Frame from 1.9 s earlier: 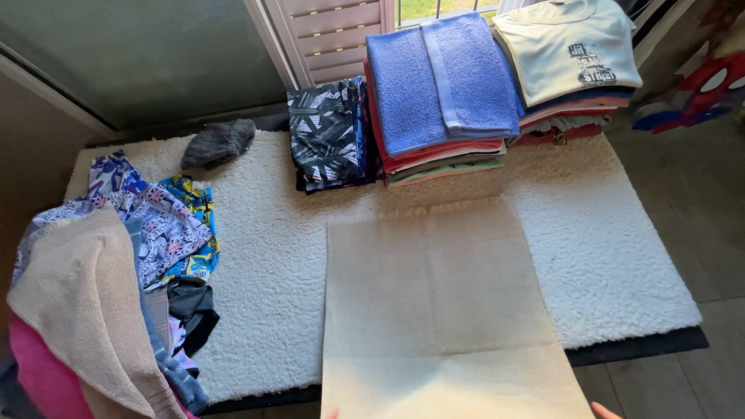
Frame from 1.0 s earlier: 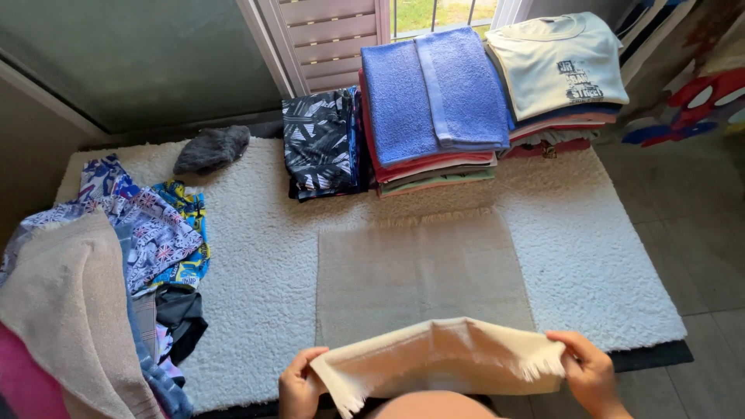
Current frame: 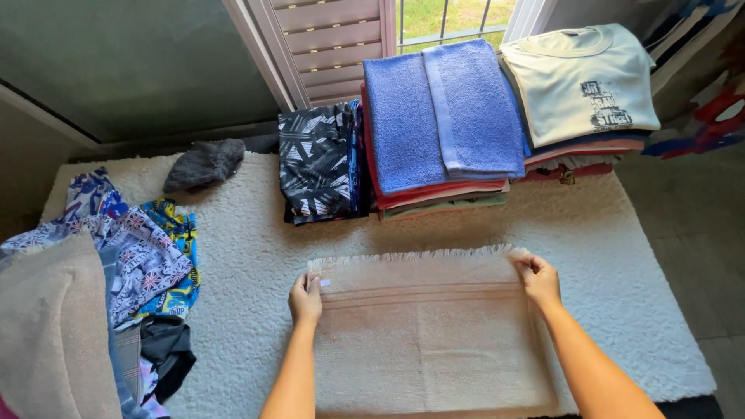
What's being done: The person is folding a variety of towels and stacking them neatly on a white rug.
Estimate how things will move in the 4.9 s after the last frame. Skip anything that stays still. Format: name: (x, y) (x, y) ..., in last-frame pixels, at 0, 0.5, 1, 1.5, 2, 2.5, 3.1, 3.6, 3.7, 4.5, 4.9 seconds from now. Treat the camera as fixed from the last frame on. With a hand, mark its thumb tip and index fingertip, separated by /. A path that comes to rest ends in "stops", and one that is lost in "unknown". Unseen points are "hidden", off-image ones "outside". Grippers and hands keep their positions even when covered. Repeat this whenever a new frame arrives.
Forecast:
beige fringed towel: (426, 332) (426, 328) (423, 316) (418, 330) (419, 327) (434, 354) (422, 340) (420, 315) (420, 315) (418, 328) (420, 324)
left hand: (317, 278)/(311, 274) (320, 270)/(313, 267) (419, 379)/(409, 342) (346, 395)/(323, 362) (320, 403)/(330, 381) (268, 399)/(275, 386) (291, 288)/(289, 286) (423, 357)/(417, 324) (427, 372)/(419, 336) (372, 351)/(340, 324) (400, 347)/(384, 312)
right hand: (515, 261)/(514, 258) (507, 250)/(510, 249) (412, 382)/(412, 342) (478, 388)/(493, 345) (534, 397)/(525, 361) (611, 383)/(598, 369) (543, 261)/(538, 256) (422, 347)/(418, 318) (419, 357)/(417, 326) (472, 347)/(492, 313) (447, 345)/(456, 304)

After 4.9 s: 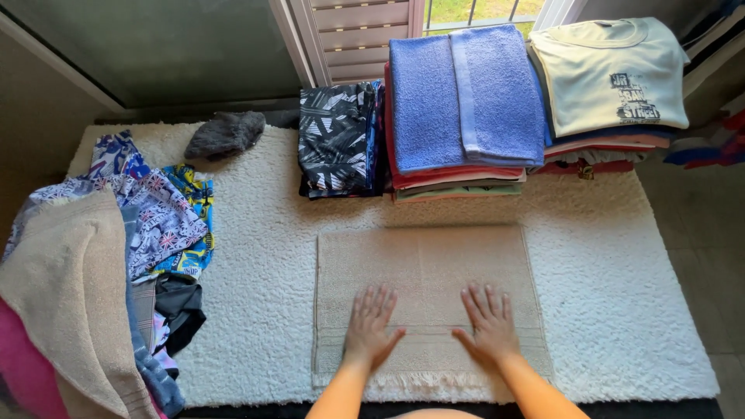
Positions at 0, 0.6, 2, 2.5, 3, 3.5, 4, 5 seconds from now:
beige fringed towel: (427, 305) (425, 305) (478, 284) (475, 292) (472, 297) (476, 298) (492, 308) (512, 37)
left hand: (406, 325)/(392, 290) (339, 309)/(323, 287) (504, 300)/(503, 263) (538, 307)/(516, 275) (432, 328)/(418, 312) (450, 342)/(440, 331) (456, 343)/(456, 332) (458, 57)/(447, 53)
right hand: (452, 328)/(465, 289) (504, 313)/(529, 284) (536, 335)/(515, 317) (528, 355)/(523, 347) (534, 361)/(525, 359) (532, 346)/(540, 340) (556, 338)/(542, 339) (611, 32)/(608, 32)

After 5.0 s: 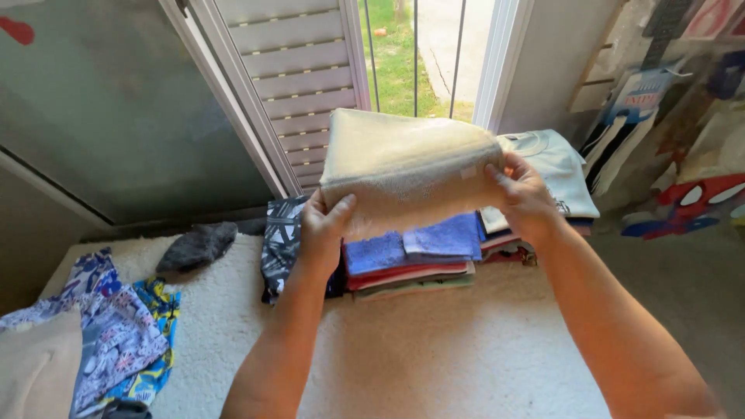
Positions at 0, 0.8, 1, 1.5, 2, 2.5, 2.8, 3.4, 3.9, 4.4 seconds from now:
beige fringed towel: (410, 172) (402, 204) stops
dusty pink fringed towel: (37, 370) (37, 370) (37, 370) (37, 370) outside (59, 408) (263, 401) (326, 411) (318, 416) outside
left hand: (360, 195)/(352, 191) (332, 383)/(338, 390) (335, 405)/(338, 406) outside outside outside outside outside outside outside
right hand: (484, 166)/(484, 165) (493, 368)/(483, 368) (494, 388)/(484, 386) unknown

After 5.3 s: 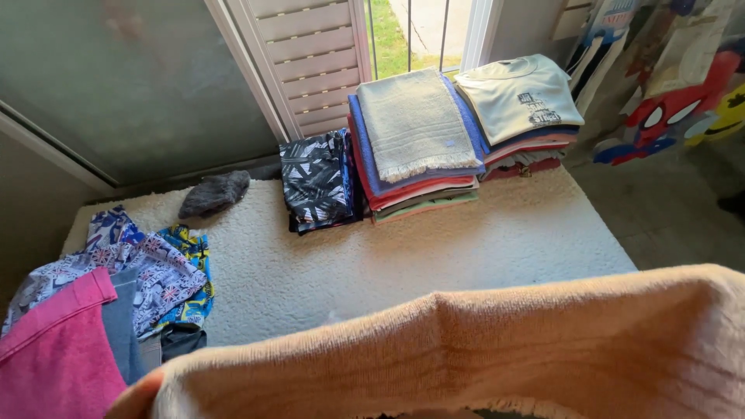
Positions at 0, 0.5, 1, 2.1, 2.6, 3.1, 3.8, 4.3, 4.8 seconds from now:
dusty pink fringed towel: (442, 355) (414, 210) (437, 306) (420, 327) (416, 328) (414, 314) (413, 306) stops
left hand: outside/(166, 372) (213, 187)/(198, 179) (248, 406)/(259, 392) (297, 310)/(304, 320) (316, 294)/(310, 293) (312, 271)/(310, 277) (320, 304)/(316, 318) (329, 354)/(324, 362) (373, 341)/(360, 316)

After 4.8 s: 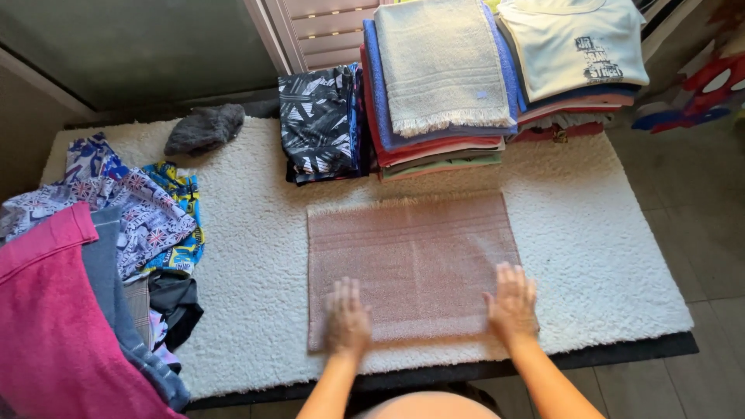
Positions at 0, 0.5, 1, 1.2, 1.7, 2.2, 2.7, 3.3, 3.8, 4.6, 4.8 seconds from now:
left hand: (367, 305)/(355, 279) (378, 322)/(366, 292) (334, 316)/(308, 291) (368, 298)/(339, 268) (379, 278)/(362, 250) (387, 253)/(360, 229) (426, 244)/(410, 209) (331, 234)/(311, 215) (421, 320)/(410, 282) (320, 328)/(299, 307) (314, 315)/(299, 303)
right hand: (485, 296)/(501, 266) (460, 325)/(471, 286) (494, 316)/(511, 281) (472, 298)/(489, 263) (450, 282)/(460, 243) (434, 259)/(438, 228) (411, 246)/(413, 210) (463, 221)/(479, 197) (409, 316)/(405, 281) (510, 319)/(519, 289) (522, 320)/(535, 293)

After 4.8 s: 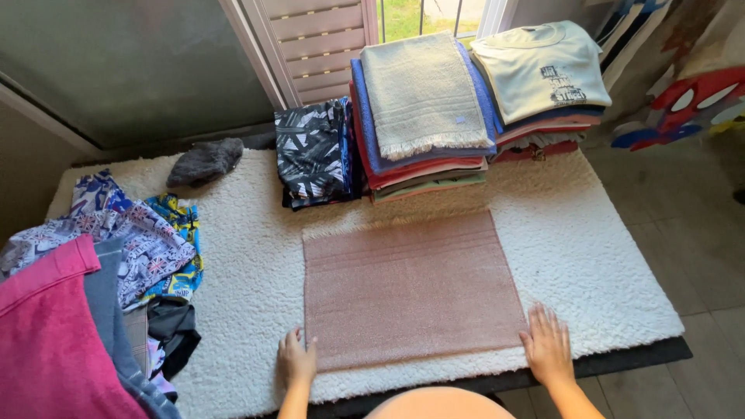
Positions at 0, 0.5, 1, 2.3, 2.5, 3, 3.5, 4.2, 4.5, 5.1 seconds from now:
dusty pink fringed towel: (410, 289) (406, 287) (442, 275) (462, 281) (465, 279) (462, 281) (486, 310) (406, 248) (401, 286) (401, 284)
left hand: (314, 338)/(299, 326) (322, 304)/(323, 290) (437, 277)/(432, 253) (422, 351)/(431, 316) (427, 332)/(442, 319) (433, 345)/(440, 335) (411, 318)/(427, 303) (354, 321)/(361, 317) (369, 371)/(373, 366) (370, 355)/(372, 345)
right hand: (520, 333)/(531, 305) (488, 334)/(498, 305) (490, 321)/(485, 306) (515, 314)/(523, 329) (513, 313)/(510, 320) (509, 320)/(532, 339) (555, 287)/(571, 315) (479, 271)/(477, 278) (459, 326)/(463, 334) (460, 333)/(469, 331)

